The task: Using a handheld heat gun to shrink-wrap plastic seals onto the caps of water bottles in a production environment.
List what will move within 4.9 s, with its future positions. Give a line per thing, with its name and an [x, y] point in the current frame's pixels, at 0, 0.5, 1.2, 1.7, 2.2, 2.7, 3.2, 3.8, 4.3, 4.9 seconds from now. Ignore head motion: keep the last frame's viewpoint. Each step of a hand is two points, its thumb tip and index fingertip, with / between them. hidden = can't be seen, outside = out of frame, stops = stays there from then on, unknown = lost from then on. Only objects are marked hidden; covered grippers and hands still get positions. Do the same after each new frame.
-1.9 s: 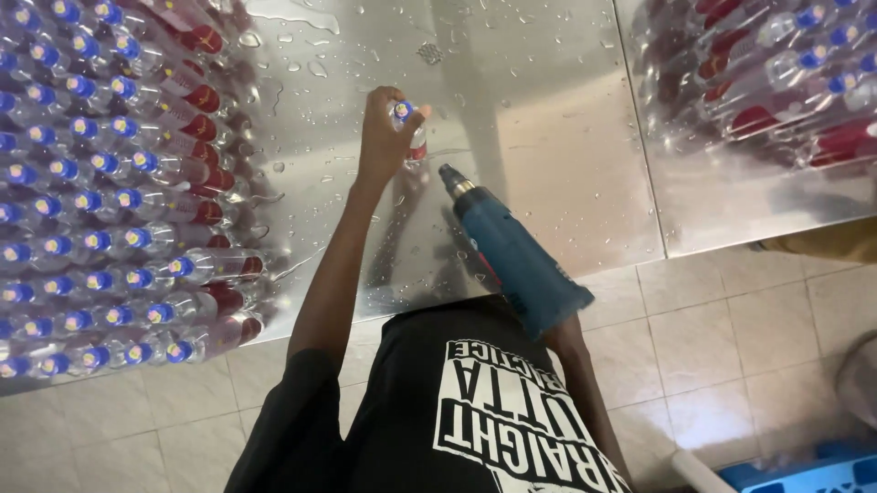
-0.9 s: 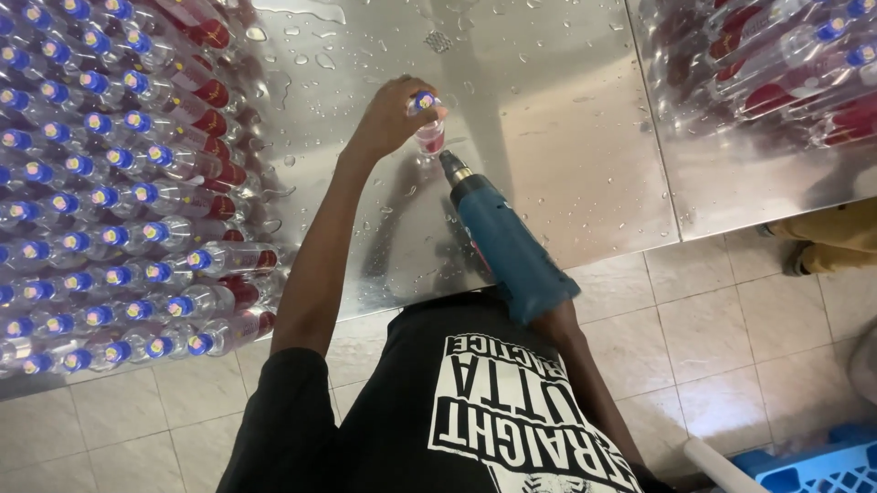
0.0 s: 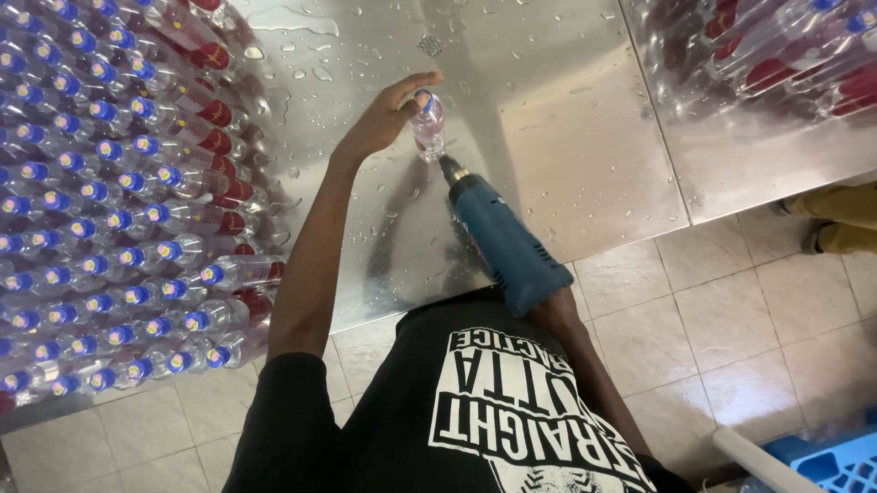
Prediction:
blue heat gun: [504, 240] [501, 234] [510, 230] [660, 255] [714, 276] [645, 241] [547, 255] [525, 245] [511, 248] [503, 253]
blue-capped water bottle with red label: [428, 125] [426, 116] [442, 119] [611, 61] outside hidden hidden hidden hidden hidden
blue-capped water bottle with red label: [248, 271] [248, 271] [248, 271] hidden hidden hidden [270, 256] [417, 157] [418, 152] [419, 149]
left hand: [427, 96]/[442, 78] [438, 97]/[426, 79] [449, 113]/[446, 87] [628, 52]/[621, 32] [792, 20]/outside [373, 154]/[351, 119] [256, 253]/[254, 236] [412, 148]/[414, 129] [408, 143]/[426, 111] [427, 130]/[421, 119]
right hand: [509, 285]/[522, 282] [501, 283]/[512, 277] [525, 272]/[531, 264] [655, 295]/[664, 299] [706, 314]/[712, 307] [632, 291]/[659, 261] [556, 297]/[572, 270] [548, 275]/[576, 262] [538, 274]/[564, 265] [529, 277]/[553, 271]

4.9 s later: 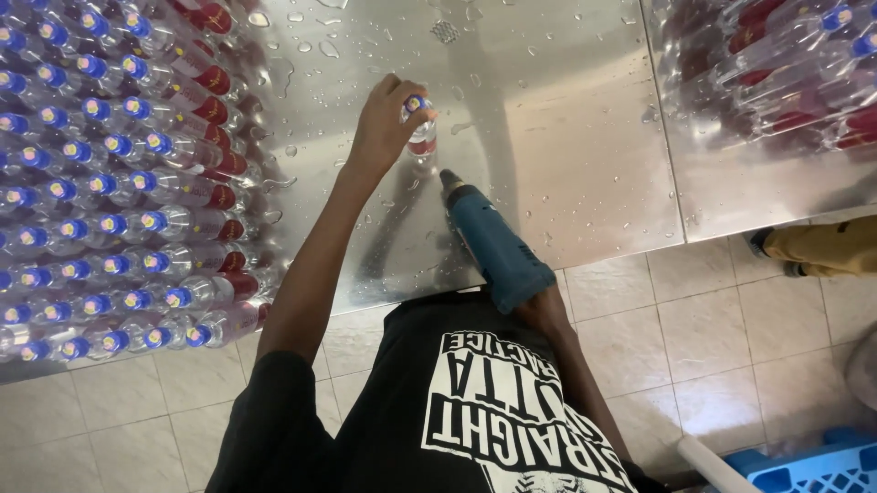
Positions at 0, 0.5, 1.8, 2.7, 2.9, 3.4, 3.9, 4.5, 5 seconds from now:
blue heat gun: [495, 244] [488, 237] [488, 235] [723, 299] [770, 321] [763, 322] [736, 286] [562, 239] [542, 258]
blue-capped water bottle with red label: [419, 129] [417, 120] [412, 112] [602, 107] [724, 106] [778, 110] hidden hidden hidden
blue-capped water bottle with red label: [233, 325] [233, 325] [233, 325] hidden hidden hidden hidden [238, 332] [387, 155]
left hand: [429, 109]/[424, 98] [412, 106]/[421, 82] [415, 90]/[399, 80] [584, 139]/[577, 127] [682, 138]/[688, 104] [742, 135]/[713, 109] [550, 175]/[538, 152] [230, 329]/[208, 328] [401, 156]/[383, 134]
right hand: [519, 269]/[543, 265] [513, 263]/[535, 262] [512, 264]/[529, 270] [697, 327]/[707, 343] [727, 342]/[734, 359] [738, 349]/[738, 366] [691, 323]/[706, 322] [548, 291]/[564, 299] [523, 306]/[548, 326]

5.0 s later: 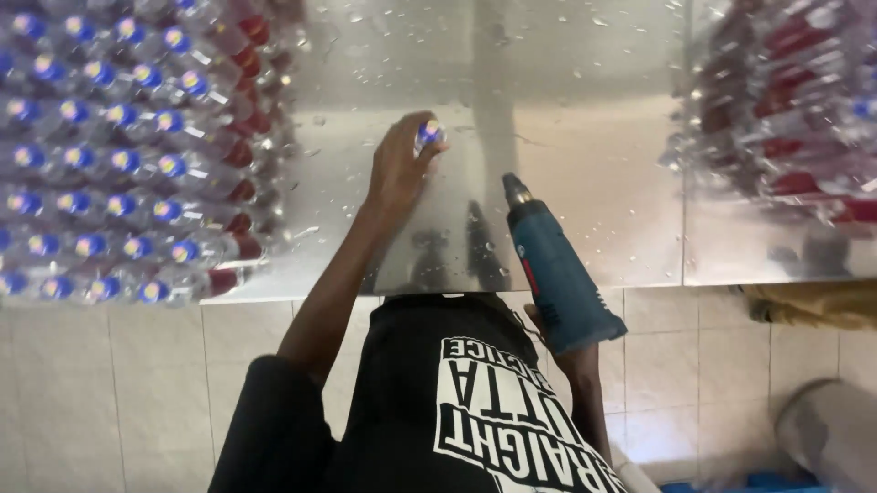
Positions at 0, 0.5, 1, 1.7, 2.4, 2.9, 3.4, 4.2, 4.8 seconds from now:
blue heat gun: [558, 270] [521, 256] [521, 253] [505, 244] [506, 252] [565, 279] [759, 381] [689, 290] [578, 279]
blue-capped water bottle with red label: [430, 140] [468, 130] [472, 127] [475, 120] [464, 115] [462, 123] [719, 170] hidden hidden
blue-capped water bottle with red label: [223, 103] [223, 103] [223, 103] [223, 103] [223, 103] hidden hidden hidden [280, 120]
left hand: [447, 143]/[430, 118] [476, 113]/[489, 88] [480, 108]/[492, 90] [479, 105]/[488, 90] [480, 108]/[459, 81] [468, 149]/[474, 129] [706, 188]/[713, 156] [347, 107]/[314, 54] [260, 97]/[248, 69]
right hand: [532, 312]/[551, 335] [518, 296]/[533, 313] [508, 302]/[521, 310] [499, 295]/[508, 295] [501, 306]/[505, 299] [564, 322]/[570, 313] [704, 381]/[700, 399] [654, 321]/[666, 333] [563, 316]/[573, 329]

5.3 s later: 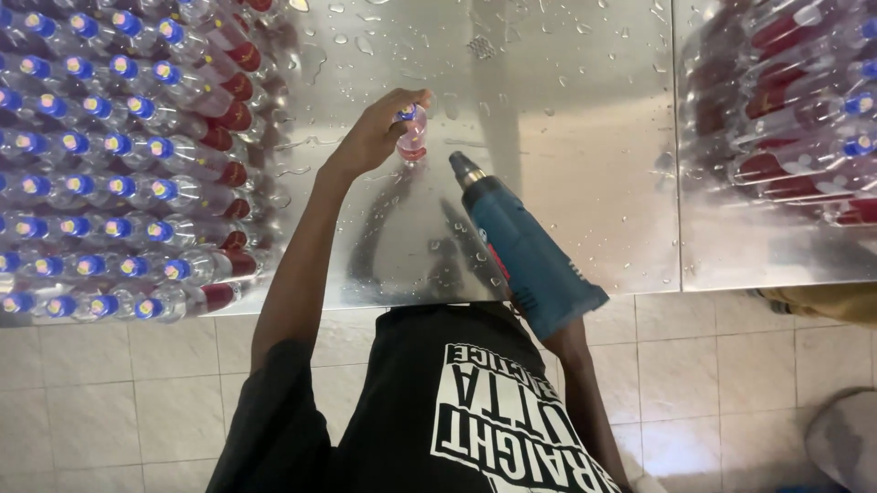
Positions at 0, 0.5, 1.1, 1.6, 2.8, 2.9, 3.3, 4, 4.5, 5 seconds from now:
blue heat gun: [528, 251] [492, 228] [503, 250] [489, 253] [474, 249] [482, 248] [485, 256] [569, 274] [734, 335] [794, 400]
blue-capped water bottle with red label: [411, 134] [403, 133] [405, 130] [405, 130] [409, 130] [409, 127] [415, 132] [433, 134] [652, 181] [785, 191]
left hand: [408, 119]/[429, 96] [398, 119]/[425, 82] [420, 118]/[419, 98] [413, 112]/[421, 96] [417, 119]/[419, 93] [425, 119]/[415, 88] [426, 122]/[420, 93] [440, 157]/[437, 135] [639, 204]/[644, 171] [766, 218]/[733, 155]
right hand: [537, 290]/[550, 307] [506, 263]/[520, 280] [511, 282]/[525, 299] [500, 284]/[516, 302] [486, 277]/[504, 296] [488, 280]/[506, 299] [494, 281]/[512, 302] [576, 298]/[591, 326] [692, 348]/[701, 380] [749, 402]/[742, 424]

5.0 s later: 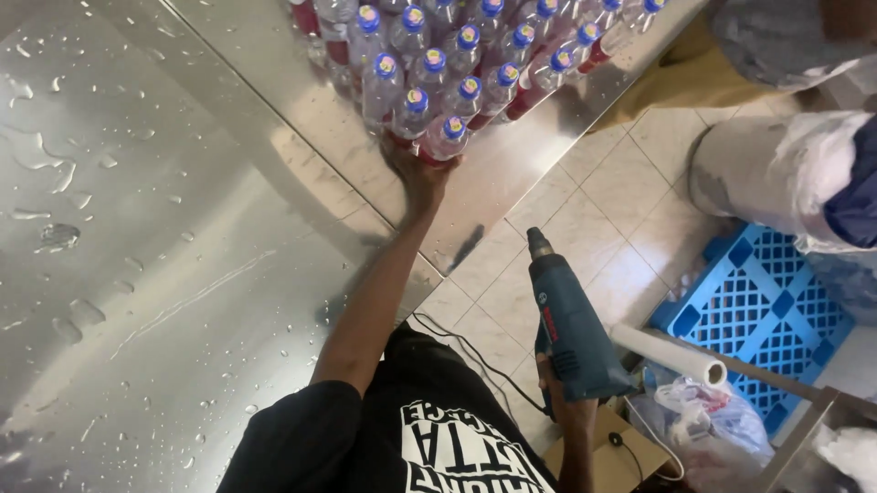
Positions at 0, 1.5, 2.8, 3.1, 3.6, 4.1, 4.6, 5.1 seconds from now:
blue heat gun: [571, 322] [426, 325] [267, 385] [243, 388] [227, 403] [236, 395] [250, 403] [219, 408]
left hand: [465, 155]/[384, 135] [27, 421]/outside [43, 386]/[30, 372] [22, 392]/outside [37, 368]/[30, 355] [8, 381]/[12, 359] [10, 388]/[8, 356] [20, 375]/[19, 352]
right hand: [541, 354]/[548, 377] [423, 391]/[433, 367] [298, 432]/[324, 420] [279, 428]/[304, 416] [267, 430]/[293, 418] [267, 429]/[291, 419] [278, 442]/[301, 434] [254, 433]/[279, 427]

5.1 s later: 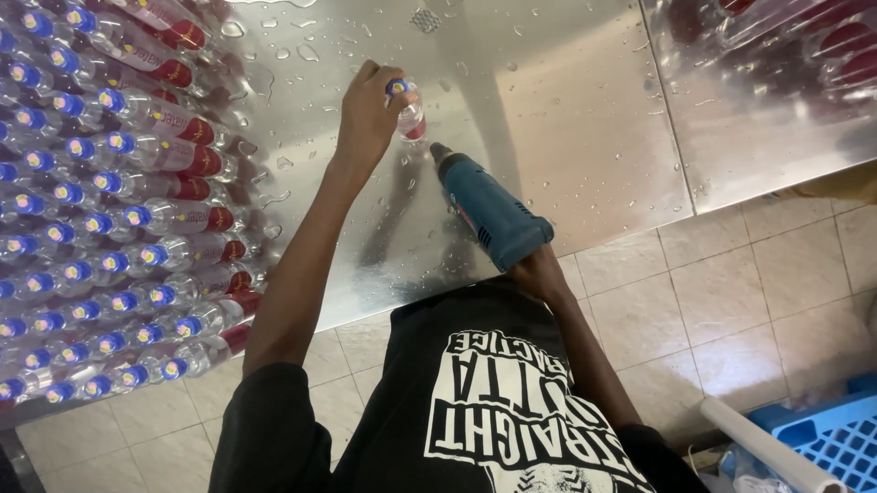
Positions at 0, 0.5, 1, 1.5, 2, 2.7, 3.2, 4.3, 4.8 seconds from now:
blue heat gun: [491, 210] [488, 211] [499, 215] [580, 213] [804, 292] [798, 304] hidden [540, 213] [506, 192]
blue-capped water bottle with red label: [408, 111] [406, 110] [403, 117] [431, 122] [697, 72] hidden hidden hidden hidden
left hand: [404, 93]/[405, 77] [415, 99]/[400, 75] [384, 126]/[385, 73] [458, 142]/[434, 122] [685, 99]/[690, 42] [763, 102]/[736, 43] [232, 12]/outside [413, 84]/[402, 62] [407, 76]/[393, 51]
right hand: [510, 243]/[525, 251] [507, 244]/[523, 254] [512, 251]/[528, 261] [582, 245]/[596, 261] [735, 305]/[734, 314] [742, 325]/[746, 341] unknown

